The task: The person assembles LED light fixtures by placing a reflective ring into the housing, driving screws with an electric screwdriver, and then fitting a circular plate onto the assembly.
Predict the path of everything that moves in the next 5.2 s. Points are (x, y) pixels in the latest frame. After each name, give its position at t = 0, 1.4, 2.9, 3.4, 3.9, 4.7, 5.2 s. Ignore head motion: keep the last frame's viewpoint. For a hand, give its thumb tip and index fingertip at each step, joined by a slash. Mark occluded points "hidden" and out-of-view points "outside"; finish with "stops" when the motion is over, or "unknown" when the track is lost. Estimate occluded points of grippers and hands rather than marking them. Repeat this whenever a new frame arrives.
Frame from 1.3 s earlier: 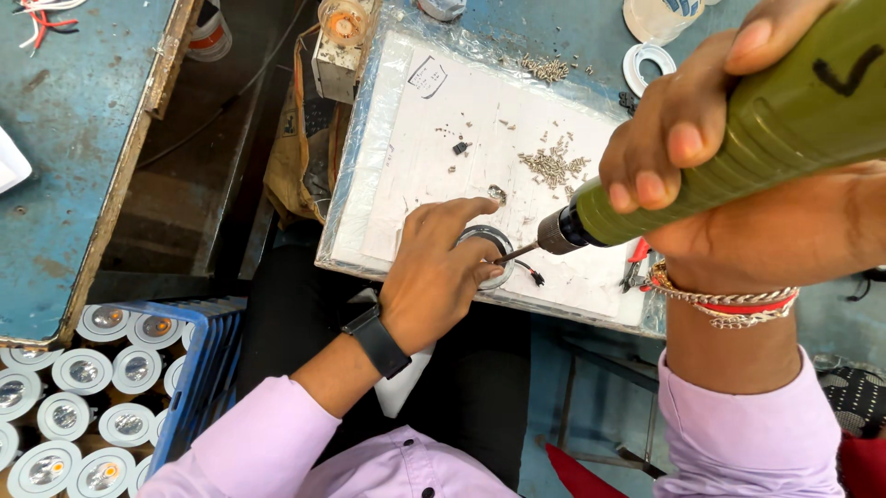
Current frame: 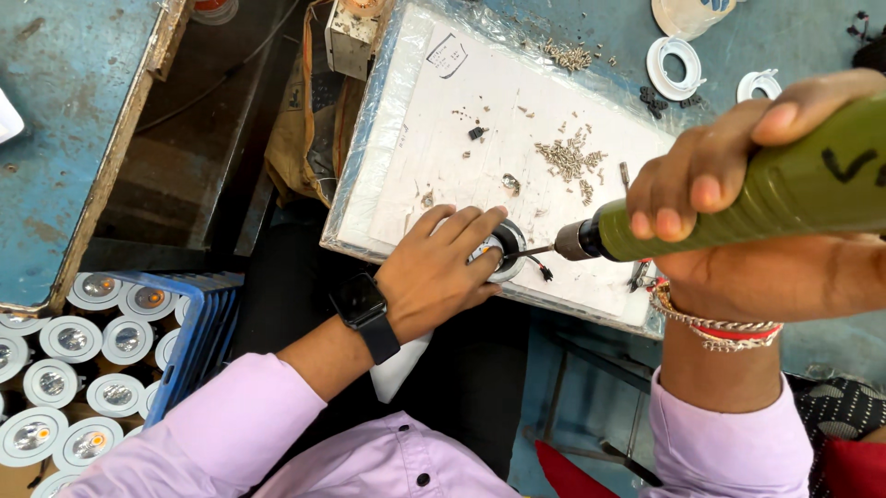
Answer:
green electric screwdriver: (755, 194) (758, 192) (787, 165) (776, 184) outside outside outside
black cylindrical LED housing: (497, 250) (499, 253) (497, 261) (492, 261) (494, 256) (630, 295) outside
left hand: (493, 293)/(493, 256) (487, 292)/(488, 265) (490, 290)/(499, 237) (485, 290)/(498, 238) (487, 292)/(501, 237) (645, 359)/(649, 265) (475, 181)/(441, 107)
right hand: outside/(773, 139) outside/(725, 170) outside/(660, 155) (875, 247)/(620, 171) outside/(848, 51) (555, 309)/(649, 224) outside

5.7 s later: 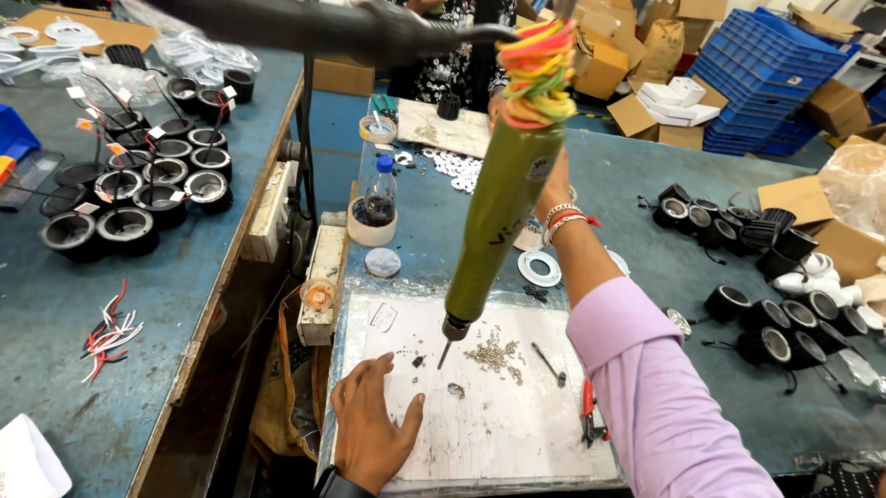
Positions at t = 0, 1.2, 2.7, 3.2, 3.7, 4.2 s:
black cylindrical LED housing: hidden (534, 144) (518, 450) (439, 432) (431, 429) (429, 428)
black cylindrical LED housing: (650, 423) (650, 423) (650, 423) (650, 423) (836, 437) outside
left hand: (417, 401)/(387, 358) (411, 405)/(387, 355) outside/(459, 399) (453, 464)/(427, 390) (441, 461)/(421, 386) (440, 456)/(420, 384)
right hand: (537, 135)/(526, 135) (516, 145)/(548, 128) (507, 496)/(537, 450) (648, 401)/(708, 385) (639, 404)/(687, 379) (669, 419)/(745, 389)

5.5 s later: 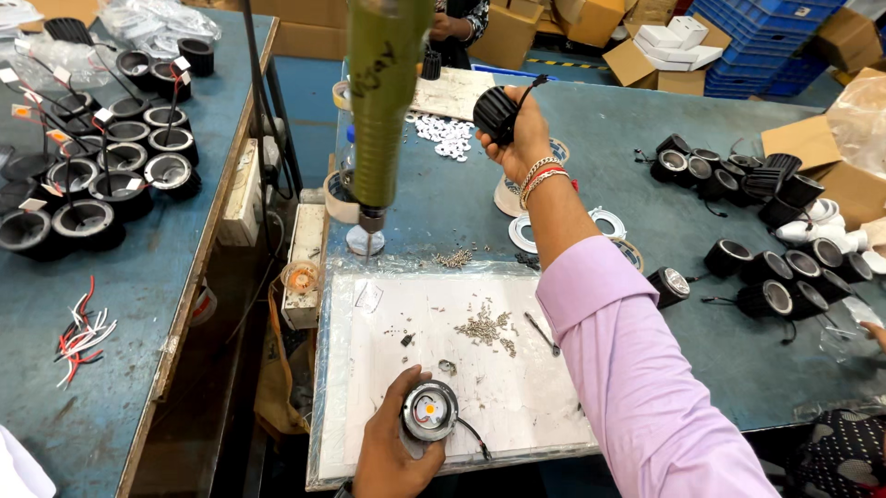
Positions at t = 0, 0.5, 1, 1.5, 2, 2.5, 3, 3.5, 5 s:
black cylindrical LED housing: (429, 411) (429, 412) (430, 411) (432, 409) (433, 408) (428, 407) (427, 406) (435, 408) (670, 355)
black cylindrical LED housing: (498, 113) (492, 114) (494, 113) (494, 114) (497, 115) (505, 120) (581, 232) (665, 399) (787, 462)
left hand: (434, 440)/(416, 368) (437, 440)/(416, 369) (437, 438)/(417, 369) (439, 436)/(419, 367) (440, 436)/(419, 366) (434, 436)/(415, 364) (434, 435)/(414, 366) (447, 435)/(421, 366) (671, 380)/(669, 330)
right hand: (512, 86)/(487, 110) (509, 84)/(484, 109) (510, 85)/(485, 109) (509, 85)/(486, 110) (512, 85)/(487, 111) (518, 91)/(496, 114) (530, 257)/(587, 182) (595, 431)/(674, 342) (718, 492)/(789, 420)

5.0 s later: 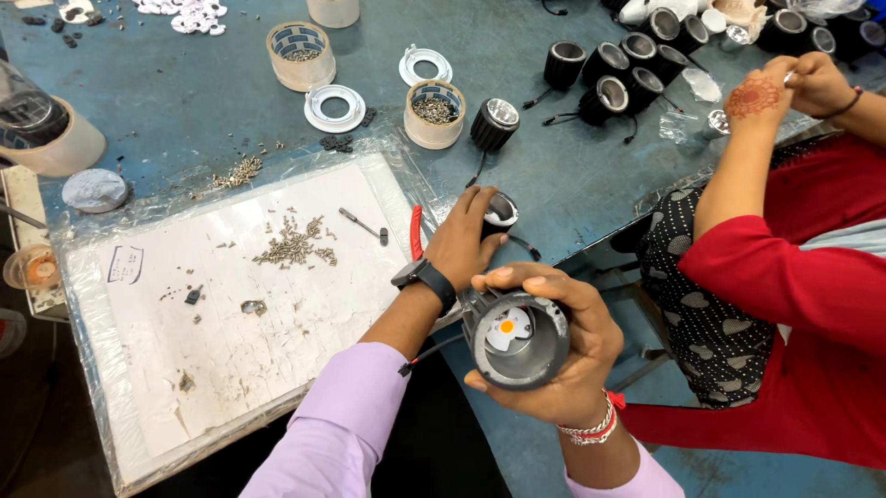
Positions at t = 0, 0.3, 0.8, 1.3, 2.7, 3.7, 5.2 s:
green electric screwdriver: hidden hidden hidden hidden (165, 306) (163, 330) (187, 299)
black cylindrical LED housing: (516, 339) (503, 338) (250, 429) (250, 422) (253, 395) (245, 395) (243, 395)
left hand: (503, 240)/(491, 187) (461, 240)/(444, 185) (290, 459)/(234, 388) (292, 431)/(227, 409) (278, 420)/(237, 404) (268, 422)/(234, 408) (267, 422)/(238, 409)
right hand: (473, 382)/(529, 283) (453, 384)/(501, 286) (285, 457)/(245, 387) unknown

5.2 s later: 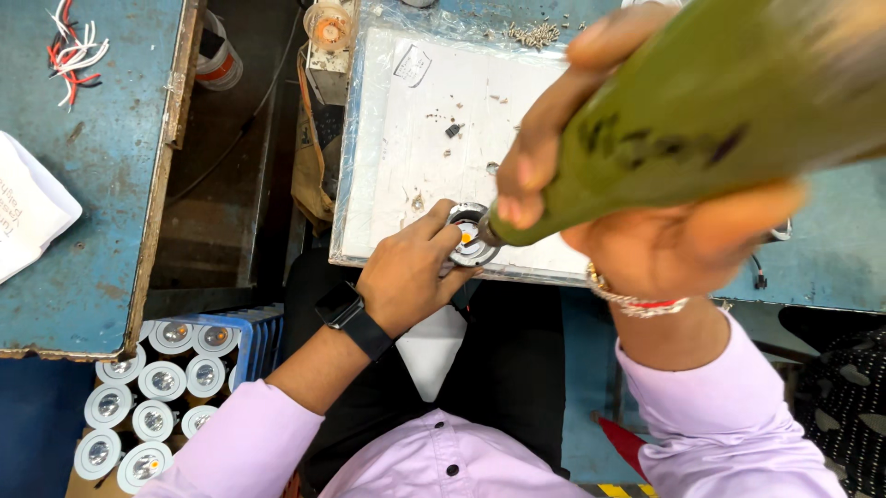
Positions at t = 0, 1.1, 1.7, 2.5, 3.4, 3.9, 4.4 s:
green electric screwdriver: (664, 131) hidden hidden (537, 38) stops
right hand: (797, 210)/(590, 85) (499, 286)/(486, 243) (498, 277)/(490, 248) (497, 280)/(486, 248) (497, 276)/(482, 239) (550, 154)/(554, 93) (553, 75)/outside

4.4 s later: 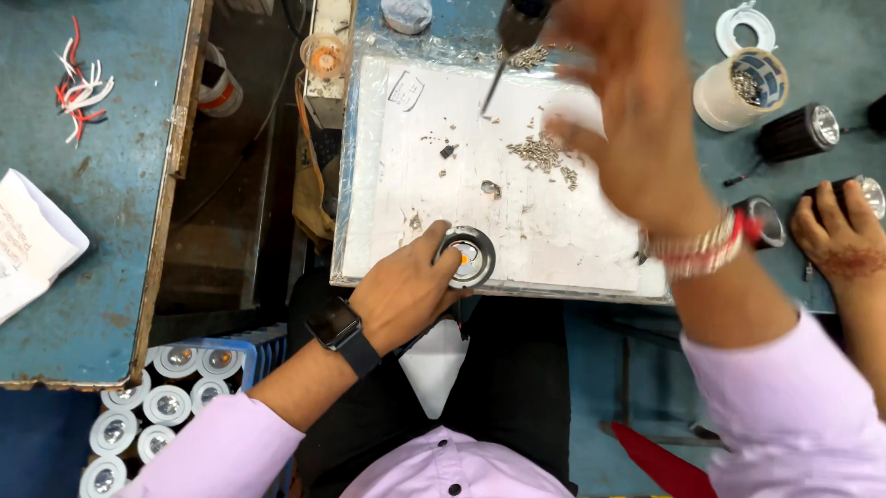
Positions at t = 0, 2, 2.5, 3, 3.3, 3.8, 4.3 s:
right hand: (524, 103)/outside (490, 271)/(466, 231) (497, 276)/(472, 237) (505, 277)/(481, 254) (504, 268)/(487, 247) (506, 269)/(483, 247) (500, 265)/(481, 249)

